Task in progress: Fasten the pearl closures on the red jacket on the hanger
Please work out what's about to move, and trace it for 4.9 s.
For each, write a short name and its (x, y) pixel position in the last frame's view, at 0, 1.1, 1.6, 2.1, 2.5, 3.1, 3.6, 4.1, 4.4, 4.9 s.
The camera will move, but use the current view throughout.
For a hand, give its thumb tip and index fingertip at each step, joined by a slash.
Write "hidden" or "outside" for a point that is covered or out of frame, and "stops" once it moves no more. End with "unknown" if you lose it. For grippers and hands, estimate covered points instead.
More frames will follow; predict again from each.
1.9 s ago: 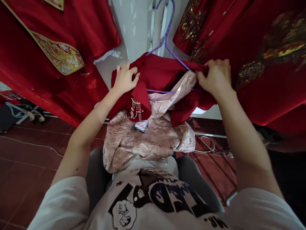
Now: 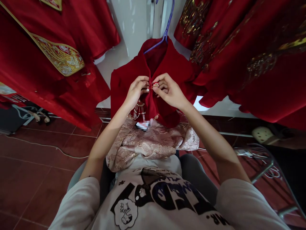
red jacket with pearl closures: (153, 78) (155, 78) (155, 78) (156, 79) (156, 81) (153, 83) (152, 83) (150, 84) stops
left hand: (151, 80)/(152, 81) (155, 89)/(154, 91) (158, 90)/(156, 92) (155, 84)/(161, 87) (153, 86)/(163, 88) (134, 96)/(137, 97) (138, 102)/(139, 100) (140, 103)/(141, 98) (140, 103)/(141, 99) (140, 104)/(141, 101)
right hand: (152, 89)/(153, 84) (155, 88)/(154, 81) (154, 90)/(155, 81) (152, 102)/(161, 75) (180, 100)/(176, 92) (170, 115)/(170, 105) (151, 102)/(152, 96) (144, 100)/(146, 97) (144, 100)/(144, 97) (142, 101)/(142, 99)

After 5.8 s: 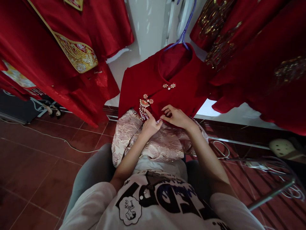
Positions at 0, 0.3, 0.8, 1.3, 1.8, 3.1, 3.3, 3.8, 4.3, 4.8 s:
left hand: (160, 121)/(146, 109) (149, 115)/(134, 101) (145, 114)/(141, 108) (146, 117)/(150, 113) (146, 116)/(149, 113) (153, 117)/(152, 114) (151, 117)/(153, 114) (152, 118)/(152, 116) (147, 116)/(149, 114) (151, 119)/(151, 118)
right hand: (161, 117)/(162, 112) (161, 119)/(163, 115) (162, 119)/(163, 116) (163, 119)/(164, 117) (163, 119)/(165, 118) (156, 116)/(157, 116) (156, 116)/(156, 116) (156, 116)/(156, 117) (160, 113)/(160, 112) (154, 119)/(156, 114)

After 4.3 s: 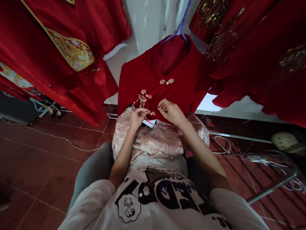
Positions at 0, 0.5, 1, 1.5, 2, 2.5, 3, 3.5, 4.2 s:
red jacket with pearl closures: (160, 83) (159, 83) (160, 83) (160, 83) (161, 83) (162, 83) (164, 81) stops
left hand: (146, 113)/(148, 111) (150, 116)/(151, 115) (152, 116)/(152, 115) (154, 115)/(152, 114) (149, 101)/(150, 102) (150, 94)/(150, 96) (167, 86)/(168, 83) (169, 80)/(168, 78) (168, 79)/(171, 82)
right hand: (159, 110)/(159, 108) (154, 116)/(156, 111) (154, 115)/(156, 111) (154, 116)/(156, 111) (170, 113)/(173, 108) (172, 113)/(176, 109) (195, 108)/(201, 104) (202, 105)/(212, 103) (202, 101)/(208, 97)

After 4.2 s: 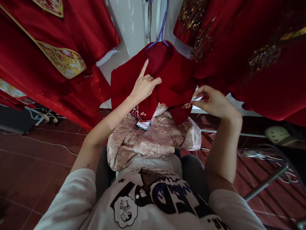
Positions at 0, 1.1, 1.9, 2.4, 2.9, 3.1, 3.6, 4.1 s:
red jacket with pearl closures: (155, 83) (156, 84) (150, 84) (149, 68) (158, 81) (161, 86) (167, 91) (167, 91)
pink brocade dress: (152, 135) (152, 135) (152, 135) (152, 135) (152, 124) stops
left hand: (156, 82)/(159, 84) (155, 80)/(158, 81) (144, 77)/(146, 63) (112, 69)/(111, 68) unknown
right hand: (188, 101)/(193, 97) (175, 78)/(175, 75) unknown

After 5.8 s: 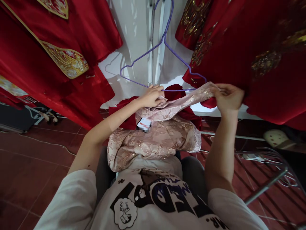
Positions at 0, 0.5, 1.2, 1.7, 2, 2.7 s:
right hand: (208, 90)/(209, 88) (213, 91)/(216, 89) (206, 76)/(204, 75) (207, 77)/(207, 74) (200, 72)/(199, 71) (188, 70)/(191, 69)

